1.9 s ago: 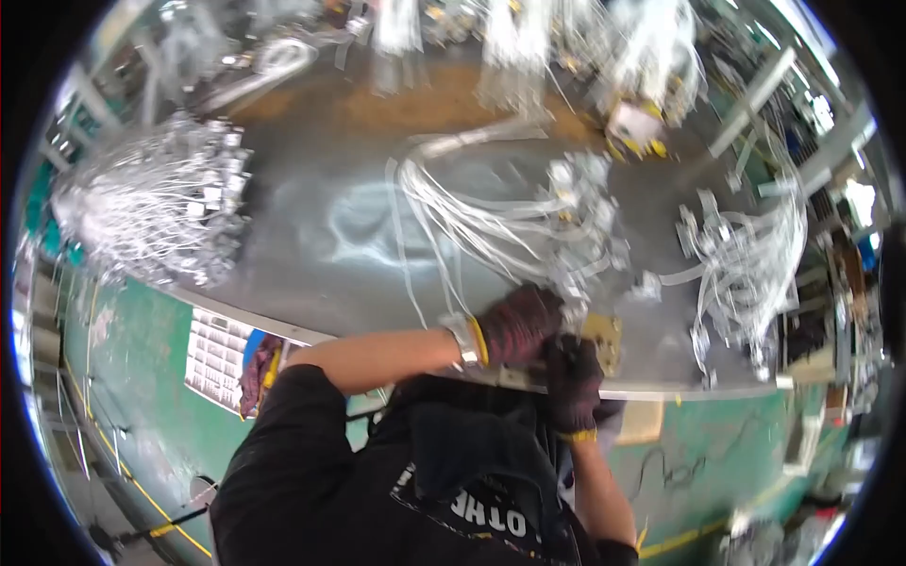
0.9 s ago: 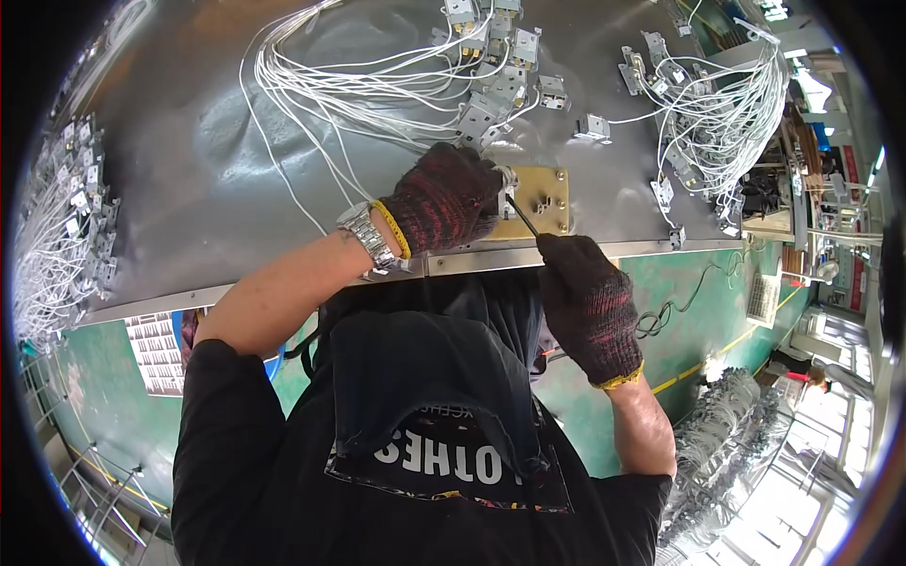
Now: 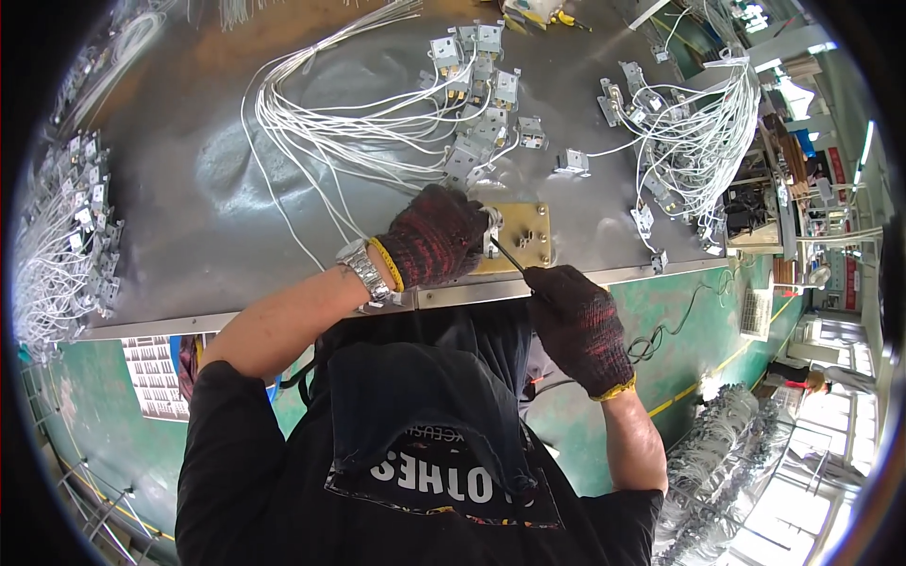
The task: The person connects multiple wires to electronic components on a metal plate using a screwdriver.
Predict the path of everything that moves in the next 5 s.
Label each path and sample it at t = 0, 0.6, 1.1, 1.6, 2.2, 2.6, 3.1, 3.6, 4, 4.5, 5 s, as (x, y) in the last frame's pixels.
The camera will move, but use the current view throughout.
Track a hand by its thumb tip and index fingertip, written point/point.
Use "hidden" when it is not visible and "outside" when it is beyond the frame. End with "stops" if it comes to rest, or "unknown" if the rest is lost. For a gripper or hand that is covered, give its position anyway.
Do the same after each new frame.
green-handled screwdriver: (514, 263) (515, 273) (567, 208) (544, 125) (561, 139) (559, 232) (532, 224) (509, 239) (469, 221) (480, 244) (484, 234)
metal cylindrical tool: (491, 218) (479, 217) (456, 243) (446, 220) (436, 212) (456, 216) (469, 218) (468, 217) (473, 216) (478, 213) (482, 215)
wired metal component: (531, 133) (531, 133) (531, 133) (517, 126) (536, 160) (514, 246) (497, 241) (489, 245) hidden hidden hidden
left hand: (470, 252)/(483, 222) (465, 259)/(481, 220) (461, 296)/(451, 255) (430, 260)/(441, 226) (414, 270)/(417, 236) (433, 273)/(442, 226) (453, 267)/(465, 214) (454, 258)/(469, 213) (453, 249)/(454, 207) (475, 250)/(481, 212) (465, 251)/(467, 222)
right hand: (541, 297)/(531, 274) (532, 309)/(534, 274) (543, 231)/(543, 213) (534, 143)/(525, 128) (548, 172)/(539, 149) (519, 255)/(526, 237) (501, 249)/(511, 238) (491, 252)/(500, 240) (473, 238)/(479, 220) (482, 262)/(481, 244) (476, 263)/(483, 239)

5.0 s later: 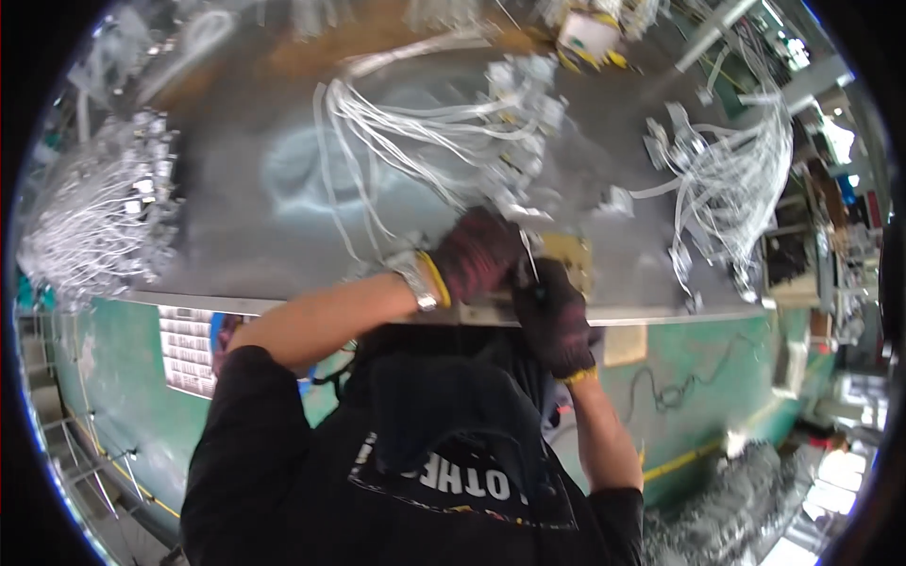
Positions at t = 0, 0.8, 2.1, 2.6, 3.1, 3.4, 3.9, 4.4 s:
green-handled screwdriver: (532, 263) (553, 291) hidden hidden (540, 172) (520, 240) (564, 248) (561, 246)
bundle of white wires with metal components: (425, 130) (425, 130) (434, 131) (473, 121) (474, 116) (483, 141) stops
metal cylindrical tool: (532, 246) (538, 248) hidden hidden (422, 245) (440, 234) (508, 239) (518, 240)
wired metal component: hidden (534, 269) (501, 297) (439, 266) (439, 266) (439, 266) hidden hidden
left hand: (513, 279)/(518, 251) (529, 286)/(535, 254) (494, 319)/(502, 271) (388, 312)/(366, 292) (413, 281)/(410, 252) (426, 270)/(428, 242) (488, 282)/(502, 231) (499, 292)/(517, 235)
right hand: (522, 289)/(531, 267) (574, 335)/(569, 307) (481, 206)/(480, 183) (537, 157)/(537, 150) (543, 191)/(547, 170) (515, 262)/(517, 241) (529, 268)/(532, 254) (530, 271)/(539, 260)

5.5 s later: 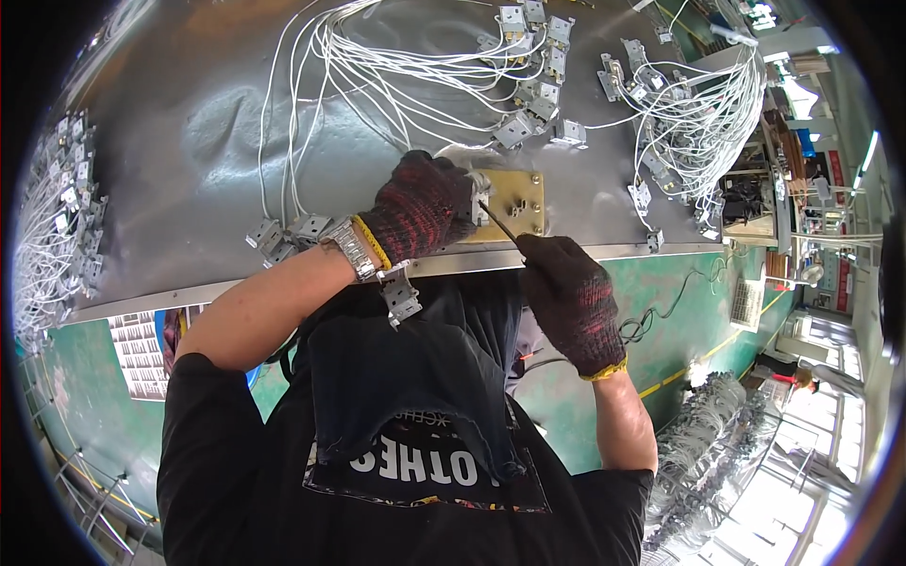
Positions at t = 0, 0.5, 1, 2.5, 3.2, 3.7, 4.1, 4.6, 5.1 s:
green-handled screwdriver: (505, 229) (502, 231) (522, 216) (496, 201) (497, 208) (495, 217) (512, 224) (500, 231) (498, 232)
metal cylindrical tool: (477, 183) (481, 183) (472, 185) (451, 168) (462, 169) (476, 175) (477, 181) stops
left hand: (465, 225)/(480, 186) (472, 216)/(476, 192) (469, 234)/(470, 194) (448, 207)/(443, 160) (449, 190)/(454, 173) (455, 201)/(456, 178) (476, 204)/(471, 184) (475, 206)/(484, 190) (475, 212)/(481, 192)
right hand: (535, 269)/(525, 240) (528, 268)/(522, 242) (531, 263)/(532, 232) (460, 228)/(470, 211) (456, 235)/(466, 217) (468, 238)/(473, 217) (530, 264)/(524, 233) (520, 278)/(513, 250) (519, 274)/(515, 246)

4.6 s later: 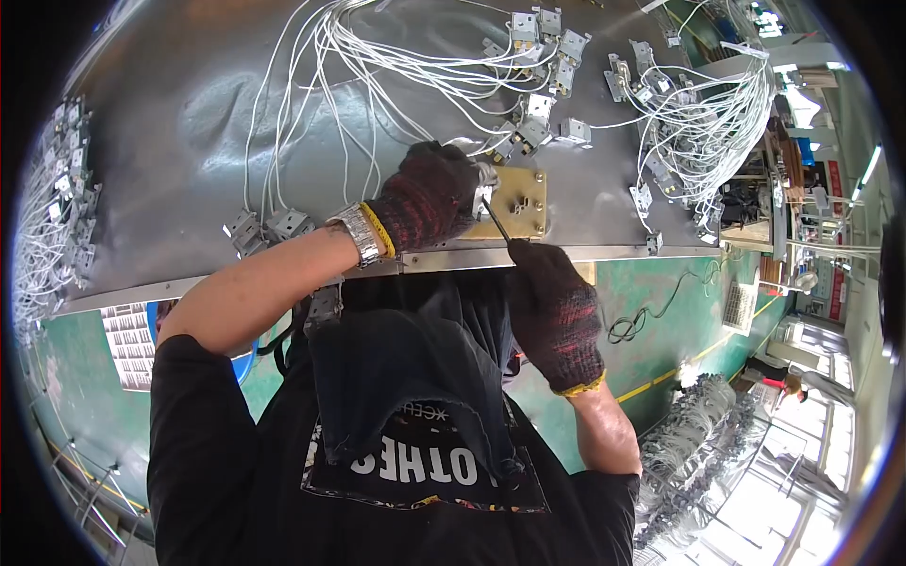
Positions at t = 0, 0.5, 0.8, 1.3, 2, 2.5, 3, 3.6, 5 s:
green-handled screwdriver: (501, 229) (499, 229) (532, 213) (546, 125) (510, 180) (454, 202) (519, 217) (503, 227) (517, 198)
metal cylindrical tool: (484, 175) (484, 176) (472, 174) (430, 182) (451, 174) (457, 169) (478, 174) (480, 176) (448, 193)
left hand: (475, 202)/(484, 186) (475, 208)/(481, 188) (472, 228)/(462, 181) (435, 244)/(403, 197) (435, 228)/(425, 186) (449, 229)/(447, 183) (462, 222)/(471, 183) (470, 222)/(478, 184) (455, 248)/(444, 200)
right hand: (519, 277)/(513, 249) (518, 273)/(516, 244) (523, 250)/(535, 214) (522, 147)/(517, 133) (481, 205)/(492, 193) (466, 219)/(469, 208) (526, 258)/(526, 219) (529, 270)/(521, 240) (512, 232)/(519, 207)

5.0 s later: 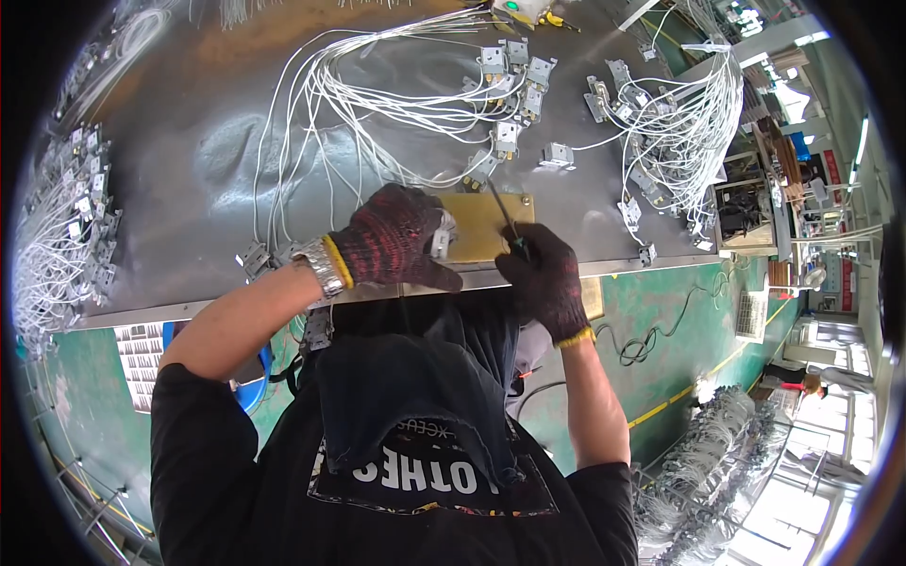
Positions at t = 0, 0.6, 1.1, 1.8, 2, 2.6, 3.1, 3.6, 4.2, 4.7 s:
green-handled screwdriver: (508, 222) (474, 154) (503, 127) (490, 115) (490, 110) (476, 120) (492, 108) (488, 121) (496, 106) (490, 100)
metal cylindrical tool: (444, 221) (425, 189) (414, 166) (398, 167) (401, 167) (402, 169) (404, 169) (420, 169) (428, 151) (431, 151)
wired metal component: (505, 139) (505, 139) (505, 139) (460, 126) (461, 128) (456, 137) (456, 140) (440, 149) (457, 146) (462, 140)
left hand: (453, 271)/(441, 228) (412, 241)/(402, 219) (415, 229)/(398, 193) (384, 226)/(380, 188) (384, 225)/(385, 186) (379, 221)/(395, 174) (382, 226)/(386, 183) (403, 220)/(400, 189) (416, 198)/(422, 154) (426, 199)/(413, 162)
right hand: (506, 254)/(511, 231) (467, 182)/(470, 172) (481, 156)/(494, 123) (473, 152)/(475, 113) (482, 141)/(484, 107) (475, 145)/(479, 115) (480, 145)/(480, 117) (472, 159)/(477, 135) (478, 135)/(479, 117) (479, 130)/(477, 112)

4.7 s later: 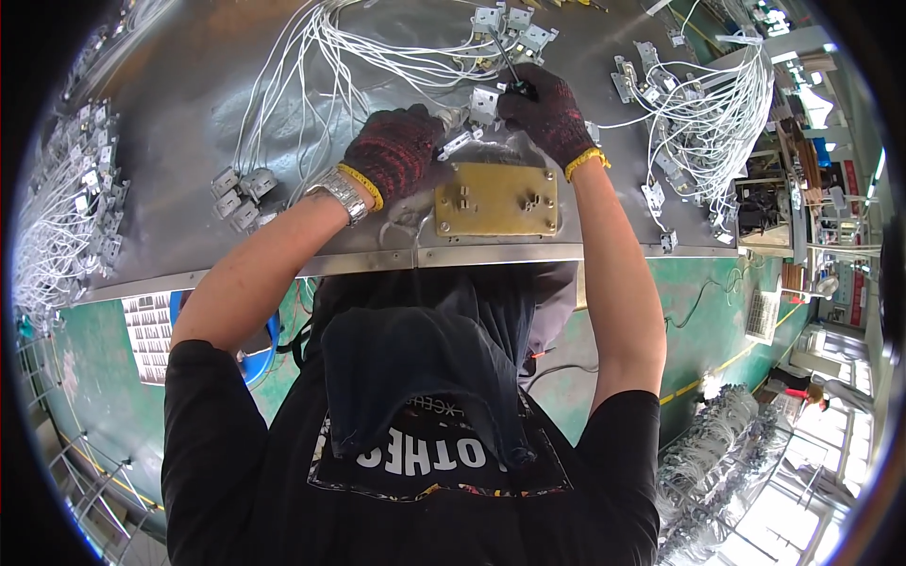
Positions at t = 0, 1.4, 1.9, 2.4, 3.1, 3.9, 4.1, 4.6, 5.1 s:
green-handled screwdriver: (512, 71) (530, 180) (510, 201) (530, 223) (513, 223) (520, 201) (503, 153) (493, 138) (518, 172)
bundle of white wires with metal components: (388, 57) (388, 57) (388, 57) (388, 57) (388, 57) (388, 57) (388, 57) (388, 57) (428, 82)
metal cylindrical tool: (449, 120) (473, 171) (491, 174) (494, 178) (496, 179) (465, 195) (442, 203) (436, 157) (468, 180)
wired metal component: (484, 105) (489, 188) (498, 202) (494, 205) (494, 203) (460, 210) (406, 255) (420, 243) (420, 243)
left hand: (443, 169)/(430, 132) (458, 204)/(469, 170) (467, 207)/(477, 180) (480, 221)/(491, 184) (483, 214)/(488, 185) (472, 248)/(459, 208) (454, 238)/(420, 218) (447, 221)/(419, 181) (462, 238)/(456, 191)
right hand: (500, 101)/(499, 82) (492, 205)/(502, 195) (480, 219)/(492, 209) (556, 267)/(549, 222) (540, 258)/(533, 231) (510, 238)/(520, 207) (491, 186)/(503, 159) (467, 168)/(470, 161) (499, 197)/(504, 192)

